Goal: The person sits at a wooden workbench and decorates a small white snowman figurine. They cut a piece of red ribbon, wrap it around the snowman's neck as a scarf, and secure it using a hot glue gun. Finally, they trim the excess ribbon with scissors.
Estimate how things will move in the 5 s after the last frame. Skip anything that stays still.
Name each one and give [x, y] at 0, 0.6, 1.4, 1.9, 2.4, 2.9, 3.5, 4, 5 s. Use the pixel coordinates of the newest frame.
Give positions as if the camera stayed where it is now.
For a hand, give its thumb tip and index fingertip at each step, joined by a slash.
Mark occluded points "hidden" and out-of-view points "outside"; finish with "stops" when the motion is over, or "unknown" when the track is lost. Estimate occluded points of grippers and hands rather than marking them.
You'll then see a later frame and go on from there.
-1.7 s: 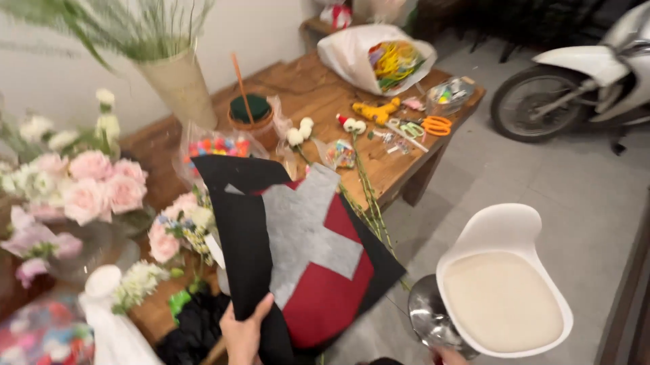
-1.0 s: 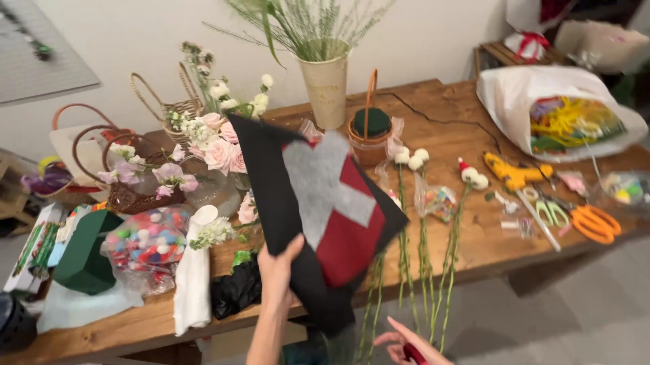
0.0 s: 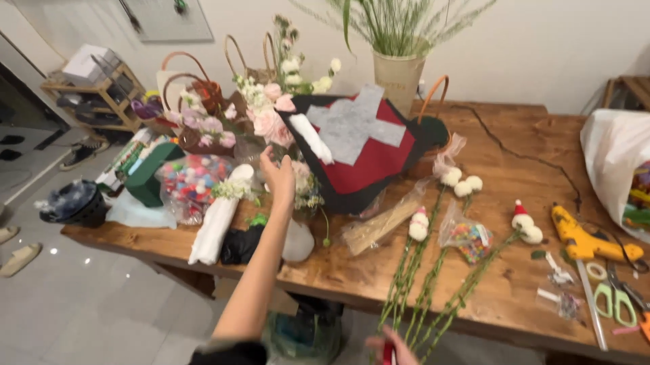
spool of red ribbon: [389, 353] [485, 271] outside outside outside outside outside outside outside
left hand: [283, 157]/[272, 148] outside outside outside outside outside outside outside outside
right hand: [384, 325]/[366, 343] [494, 250]/[479, 253] outside outside outside outside outside outside outside

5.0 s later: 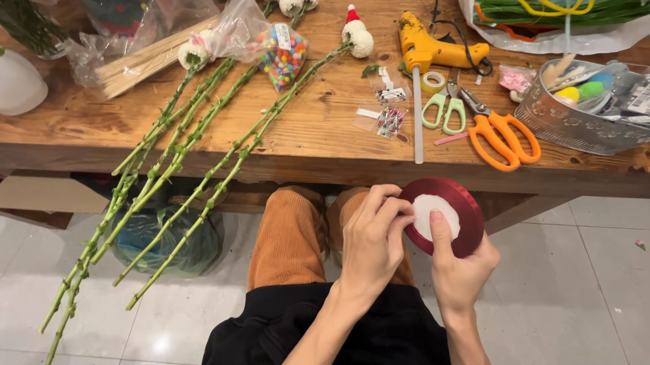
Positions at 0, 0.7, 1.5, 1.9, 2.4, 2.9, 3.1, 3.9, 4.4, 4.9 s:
spool of red ribbon: [440, 217] [439, 210] [428, 214] [435, 228] [436, 218] [447, 217] [446, 217] [320, 131] [313, 131] [313, 131]
left hand: [404, 212]/[407, 214] [397, 209]/[395, 218] [374, 199]/[368, 205] [360, 166]/[360, 166] [317, 120]/[320, 105] [312, 123]/[304, 120] [299, 120]/[307, 112] [252, 157]/[270, 147] [278, 160]/[297, 155] [228, 167]/[240, 159]
right hand: [437, 213]/[443, 207] [442, 202]/[432, 200] [435, 212]/[416, 208] [441, 212]/[426, 220] [440, 208]/[439, 226] [451, 205]/[450, 230] [450, 206]/[449, 228] [322, 124]/[340, 92] [319, 166]/[315, 157] [335, 191]/[324, 185]

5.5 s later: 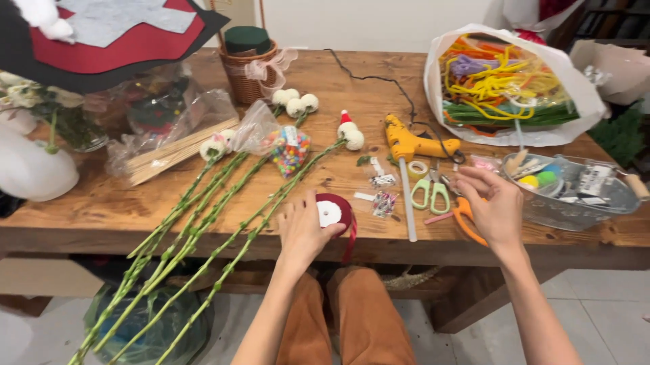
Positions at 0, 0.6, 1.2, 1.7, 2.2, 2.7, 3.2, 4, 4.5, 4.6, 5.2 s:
spool of red ribbon: [330, 214] [341, 212] [366, 259] [329, 218] [323, 215] stops
green-handled scissors: [432, 189] [432, 189] [432, 189] [432, 189] [432, 189] [432, 189] [432, 189] [474, 196] [374, 270] [363, 270] [353, 270]
left hand: [344, 227]/[315, 191] [339, 217]/[318, 177] [380, 252]/[406, 206] [336, 202]/[344, 190] [324, 207]/[335, 184] [338, 218]/[352, 217] [318, 218]/[333, 216] [309, 214]/[320, 221] [307, 212]/[315, 223] [310, 218]/[316, 227] [304, 219]/[309, 228]
right hand: [456, 183]/[457, 168] [473, 170]/[467, 168] [404, 204]/[367, 225] [423, 236]/[418, 256] [400, 241]/[385, 243] [446, 201]/[434, 180] [449, 178]/[452, 167] [466, 190]/[466, 192] [401, 286]/[353, 286] [384, 286]/[339, 282] [370, 282]/[330, 285]

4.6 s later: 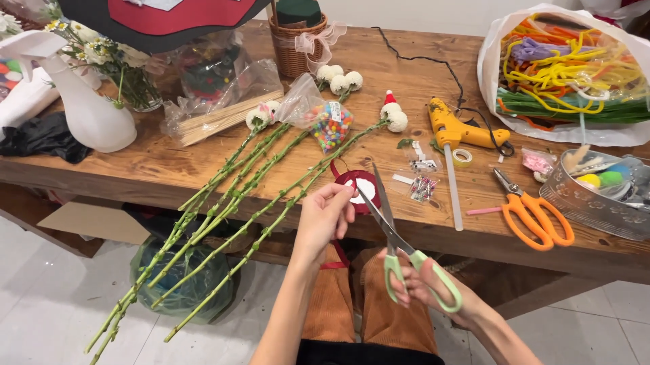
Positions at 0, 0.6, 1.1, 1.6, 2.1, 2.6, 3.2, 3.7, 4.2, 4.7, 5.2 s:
green-handled scissors: [401, 246] [393, 243] [388, 236] [393, 238] [528, 207] [522, 199] [528, 216] stops
white flower snowman with red hat on long stems: [393, 115] [393, 115] [393, 115] [393, 115] [393, 115] [393, 117] [532, 26] [563, 136] [414, 228] [408, 244] [415, 232]
short strip of red ribbon: hidden hidden hidden [340, 251] [272, 186] [267, 179] [390, 141] [338, 213] [300, 220] [338, 239] [324, 239]
left hand: [353, 189]/[358, 199] [347, 189]/[351, 199] [355, 196]/[359, 205] [359, 201]/[361, 209] [318, 165]/[305, 160] [304, 152]/[309, 161] [446, 128]/[449, 123] [335, 204]/[336, 184] [303, 229]/[322, 211] [342, 234]/[357, 226] [317, 231]/[333, 226]
right hand: [423, 263]/[374, 255] [411, 256]/[367, 256] [393, 248]/[371, 248] [396, 247]/[378, 249] [530, 225]/[540, 207] [530, 210]/[541, 200] outside [433, 188]/[420, 203] [365, 259]/[358, 271] [365, 269]/[358, 269] [363, 261]/[362, 240]

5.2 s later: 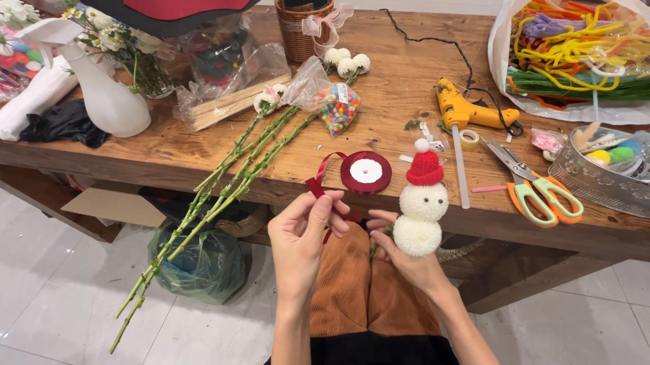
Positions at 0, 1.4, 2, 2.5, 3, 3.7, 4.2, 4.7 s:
short strip of red ribbon: [333, 205] [408, 220] [408, 223] [410, 218] [419, 227] [428, 228] [433, 231] [441, 235]
left hand: [327, 197]/[342, 193] [361, 188]/[365, 203] [399, 187]/[396, 202] [426, 197]/[428, 184] [421, 201]/[427, 194] [451, 266]/[446, 242] [457, 243]/[471, 250] [464, 244]/[466, 270]
right hand: [372, 232]/[370, 213] [462, 227]/[458, 242] [431, 233]/[415, 208] [429, 221]/[429, 187] [437, 207]/[432, 194] [462, 232]/[464, 223] [473, 227]/[480, 214] [486, 227]/[496, 216]

